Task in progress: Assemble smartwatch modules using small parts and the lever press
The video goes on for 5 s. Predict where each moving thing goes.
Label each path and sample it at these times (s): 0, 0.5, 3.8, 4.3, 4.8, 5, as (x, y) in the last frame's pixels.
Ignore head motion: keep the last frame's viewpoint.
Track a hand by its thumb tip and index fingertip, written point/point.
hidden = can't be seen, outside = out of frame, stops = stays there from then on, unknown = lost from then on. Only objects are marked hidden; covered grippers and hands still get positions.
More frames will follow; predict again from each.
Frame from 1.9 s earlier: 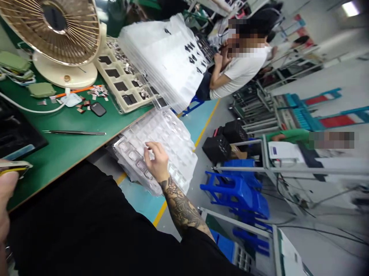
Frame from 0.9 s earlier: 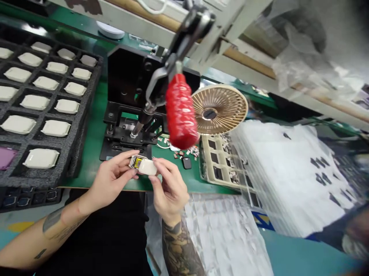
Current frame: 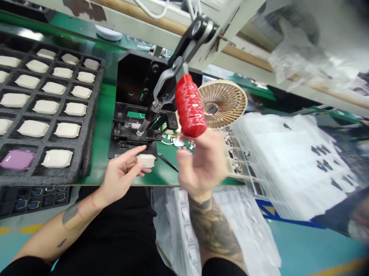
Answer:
red-handled press lever: (190, 106) hidden (200, 105) stops
black tweezers: (168, 162) (168, 162) (179, 170) (146, 165) (170, 188) (178, 183)
smartwatch body with yellow battery: (145, 161) (135, 173) hidden hidden hidden hidden
cream watch back cover: (145, 160) (135, 172) hidden hidden hidden hidden
smartwatch body with yellow battery: hidden hidden (126, 169) (132, 154) (131, 153) (133, 156)
left hand: (146, 162)/(147, 151) (139, 184)/(135, 168) (118, 163)/(125, 150) (133, 152)/(136, 146) (136, 154)/(136, 144) (139, 156)/(137, 154)
right hand: (177, 150)/(177, 134) (256, 98)/(246, 23) (172, 163)/(174, 155) (138, 168)/(132, 163) (156, 175)/(156, 164) (161, 174)/(161, 166)

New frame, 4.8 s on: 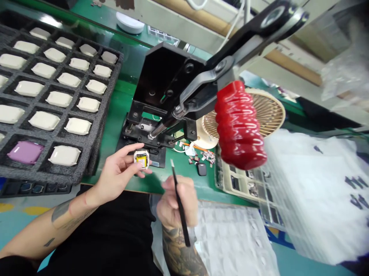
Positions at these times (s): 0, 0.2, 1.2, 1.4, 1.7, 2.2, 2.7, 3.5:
black tweezers: (180, 205) (190, 202) (182, 182) (178, 178) (193, 193) outside (183, 177) (184, 180)
smartwatch body with yellow battery: (141, 159) (143, 162) (141, 163) (141, 163) (141, 159) (140, 163) (141, 168) (139, 170)
left hand: (147, 161)/(147, 149) (149, 164)/(147, 160) (145, 166)/(147, 153) (145, 165)/(148, 154) (142, 158)/(145, 150) (146, 166)/(141, 155) (145, 172)/(142, 164) (144, 177)/(141, 162)
right hand: (166, 189)/(170, 179) (173, 190)/(174, 181) (171, 178)/(171, 175) (167, 173)/(168, 170) (181, 187)/(177, 186) outside/(354, 186) (182, 180)/(173, 170) (261, 188)/(253, 183)

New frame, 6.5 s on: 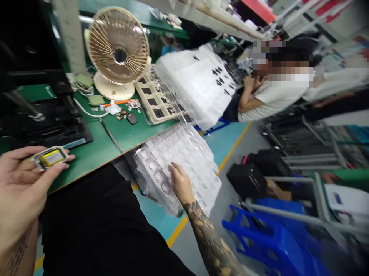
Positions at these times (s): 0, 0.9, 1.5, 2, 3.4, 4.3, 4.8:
smartwatch body with yellow battery: hidden hidden hidden (35, 124) (27, 159) hidden hidden
cream watch back cover: hidden hidden hidden (35, 123) (27, 159) hidden hidden
smartwatch body with yellow battery: (52, 158) (47, 151) (48, 153) (50, 159) (49, 124) (49, 124) hidden
cream watch back cover: (171, 168) (46, 150) (48, 152) (49, 158) (48, 123) (48, 123) hidden
left hand: (68, 160)/(46, 147) (50, 154)/(53, 138) (52, 153)/(54, 138) (67, 163)/(54, 156) (47, 163)/(49, 155) unknown
right hand: (175, 172)/(169, 167) (69, 154)/(51, 139) (52, 126)/(43, 106) unknown

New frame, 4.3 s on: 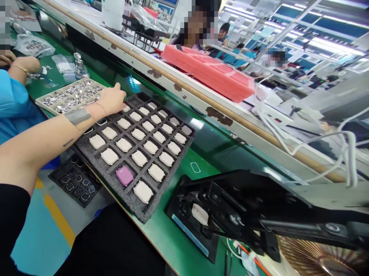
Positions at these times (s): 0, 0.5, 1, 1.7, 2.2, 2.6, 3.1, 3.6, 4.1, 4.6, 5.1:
black tweezers: (228, 262) (228, 262) (228, 262) outside outside outside outside outside hidden outside outside
smartwatch body with yellow battery: (101, 121) hidden hidden (189, 243) (189, 245) (189, 246) (188, 245) (190, 241) (189, 240) (185, 248) (182, 253)

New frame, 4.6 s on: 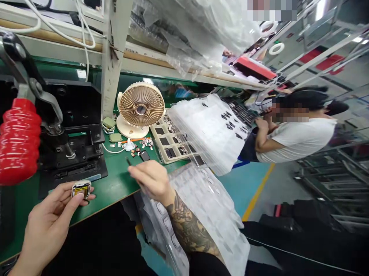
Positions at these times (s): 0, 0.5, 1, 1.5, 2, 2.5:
black tweezers: (133, 169) (124, 175) stops
right hand: (138, 173)/(130, 168) (181, 146)/(175, 144) (182, 148)/(180, 144) (185, 147)/(180, 145) (181, 147)/(174, 143) (172, 155)/(171, 154)

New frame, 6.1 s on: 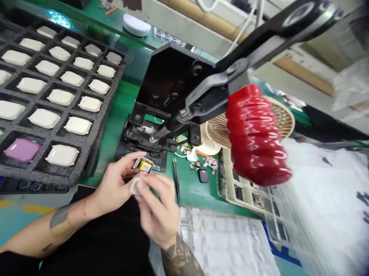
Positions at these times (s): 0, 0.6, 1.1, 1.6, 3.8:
smartwatch body with yellow battery: hidden hidden hidden (150, 156) outside
cream watch back cover: hidden hidden hidden (150, 155) outside
smartwatch body with yellow battery: (144, 165) (144, 170) (143, 172) (143, 176) (142, 145)
cream watch back cover: (136, 186) (144, 167) (143, 171) (143, 175) (141, 144)
left hand: (146, 177)/(148, 155) (142, 171)/(149, 157) (143, 168)/(149, 160) (148, 190)/(144, 175) outside
right hand: (145, 191)/(140, 180) (150, 175)/(151, 162) (178, 172)/(181, 161) unknown

